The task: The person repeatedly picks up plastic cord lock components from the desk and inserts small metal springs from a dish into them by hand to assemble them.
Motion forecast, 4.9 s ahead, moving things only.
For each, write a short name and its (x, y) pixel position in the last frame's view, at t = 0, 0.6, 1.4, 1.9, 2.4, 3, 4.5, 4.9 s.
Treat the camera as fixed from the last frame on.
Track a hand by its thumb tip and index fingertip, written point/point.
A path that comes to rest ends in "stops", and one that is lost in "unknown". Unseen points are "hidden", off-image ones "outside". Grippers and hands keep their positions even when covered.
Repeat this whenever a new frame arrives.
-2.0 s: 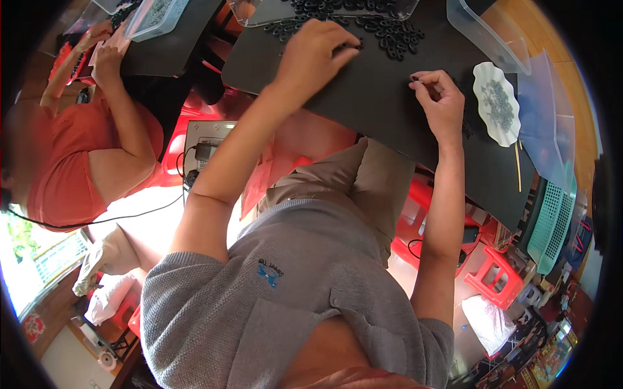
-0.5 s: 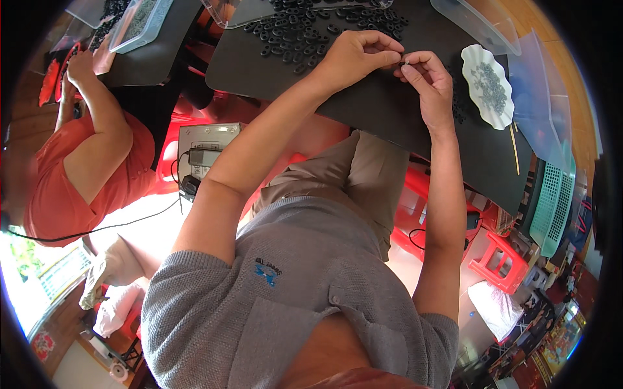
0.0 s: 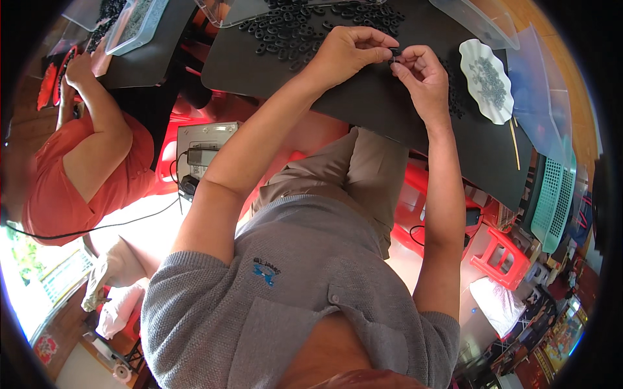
black oval cord lock housing: (394, 51) (391, 61) (391, 68) (393, 66) hidden hidden hidden hidden
left hand: (388, 55)/(392, 45) (384, 62)/(389, 56) (384, 65)/(387, 59) (387, 66)/(390, 60) (387, 67)/(393, 61) (417, 77)/(417, 68) (413, 59)/(417, 55) (414, 59)/(415, 55)
right hand: (393, 65)/(398, 60) (389, 67)/(396, 59) (393, 70)/(398, 67) (399, 68)/(404, 67) (563, 105)/(566, 102) (479, 82)/(478, 78) (487, 81)/(486, 75) (480, 70)/(480, 67)

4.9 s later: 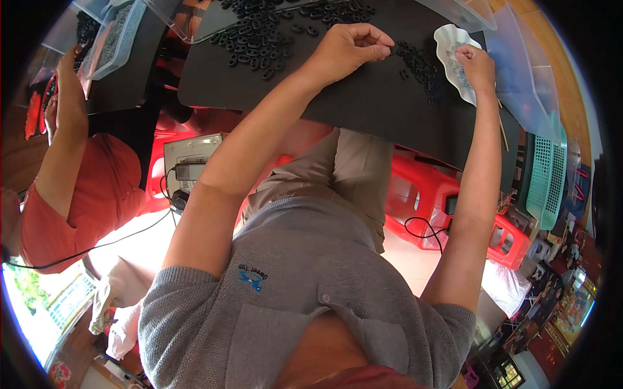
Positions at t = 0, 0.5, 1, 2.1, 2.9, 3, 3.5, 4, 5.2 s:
small black cord lock plunger: hidden (388, 46) (395, 52) (392, 58) (375, 67) (376, 62) (378, 61) (378, 63) (370, 58)
left hand: (386, 52)/(387, 47) (387, 49)/(388, 41) (389, 54)/(389, 46) (389, 64)/(389, 55) (319, 32)/(322, 22) (316, 33)/(319, 25) (326, 38)/(332, 31) (328, 42)/(328, 34) (364, 53)/(368, 46)
right hand: (458, 54)/(458, 51) (424, 52)/(422, 48) (401, 55)/(402, 51) (397, 58)/(398, 54) (378, 69)/(380, 66) (376, 67)/(378, 63) (379, 66)/(379, 60) (379, 67)/(379, 61) (373, 61)/(370, 54)

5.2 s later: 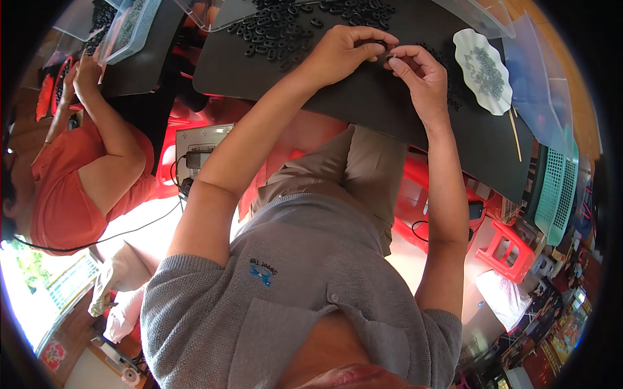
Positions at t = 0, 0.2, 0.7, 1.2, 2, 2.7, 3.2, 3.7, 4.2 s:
black oval cord lock housing: (383, 44) (384, 43) (386, 46) (388, 54) (386, 63) (386, 65) (565, 77) hidden hidden
left hand: (383, 51)/(388, 45) (380, 46)/(385, 38) (381, 50)/(384, 42) (380, 56)/(385, 47) (377, 61)/(381, 56) (379, 65)/(380, 59) (380, 58)/(382, 52) (378, 61)/(382, 58) (360, 44)/(366, 32)
right hand: (392, 60)/(390, 54) (391, 61)/(391, 54) (388, 62)/(393, 57) (385, 63)/(394, 56) (387, 70)/(391, 62) (388, 68)/(392, 64) (563, 80)/(566, 78) (476, 64)/(476, 58) (474, 65)/(472, 57)

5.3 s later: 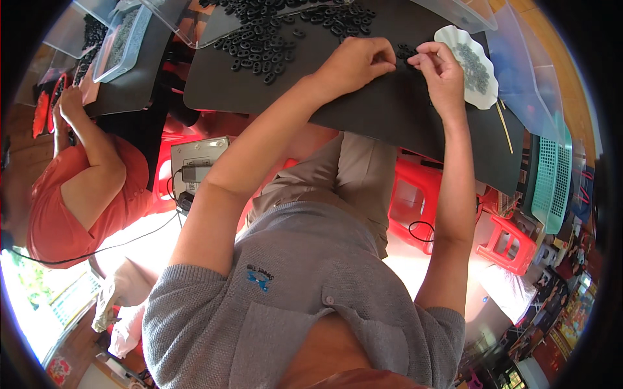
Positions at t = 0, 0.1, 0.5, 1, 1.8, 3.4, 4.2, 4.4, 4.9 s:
small black cord lock plunger: hidden (392, 57) (388, 53) (389, 52) (391, 51) (387, 53) (382, 53) (380, 54) (376, 58)
left hand: (389, 68)/(388, 64) (385, 60)/(384, 56) (381, 53)/(383, 49) (383, 56)/(385, 46) (386, 55)/(385, 48) (331, 33)/(334, 22) (331, 39)/(335, 33) (355, 48)/(359, 38) (367, 51)/(369, 41)
right hand: (420, 54)/(418, 50) (409, 53)/(406, 49) (394, 53)/(390, 47) (396, 52)/(395, 47) (399, 49)/(399, 46) (390, 52)/(388, 52) (386, 55)/(383, 52) (384, 56)/(381, 52) (380, 61)/(384, 54)

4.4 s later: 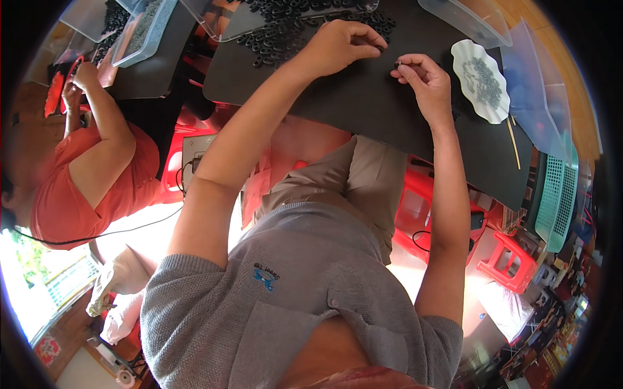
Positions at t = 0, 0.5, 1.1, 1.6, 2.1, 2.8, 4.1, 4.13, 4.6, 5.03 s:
black oval cord lock housing: (381, 49) (390, 54) (394, 61) (395, 63) (395, 64) (394, 72) (516, 59) (519, 59) hidden hidden
left hand: (374, 54)/(378, 45) (386, 58)/(388, 49) (388, 64)/(390, 55) (387, 66)/(389, 57) (385, 66)/(389, 59) (386, 72)/(391, 65) (385, 68)/(390, 62) (385, 70)/(391, 64) (381, 66)/(395, 53) (418, 78)/(429, 68)
right hand: (401, 65)/(399, 61) (398, 69)/(401, 62) (396, 70)/(401, 64) (395, 71)/(400, 63) (395, 71)/(400, 64) (395, 76)/(399, 70) (497, 62)/(501, 59) (520, 65)/(524, 62) (481, 78)/(480, 74) (471, 80)/(469, 76)

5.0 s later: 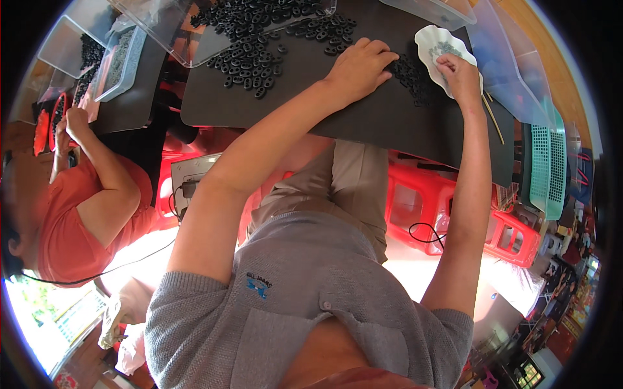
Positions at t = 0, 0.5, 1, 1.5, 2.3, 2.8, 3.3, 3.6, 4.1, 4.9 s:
left hand: (386, 73)/(396, 61) (372, 69)/(377, 64) (364, 53)/(367, 46) (370, 55)/(370, 49) (369, 57)/(370, 50) (369, 50)/(369, 49) (371, 53)/(369, 52) stops
right hand: (441, 65)/(439, 62) (406, 52)/(405, 46) (381, 55)/(379, 47) (373, 61)/(373, 56) (378, 57)/(376, 53) (387, 51)/(386, 46) (383, 53)/(383, 48) (383, 52)/(383, 49) (380, 55)/(381, 51) (377, 55)/(378, 53)

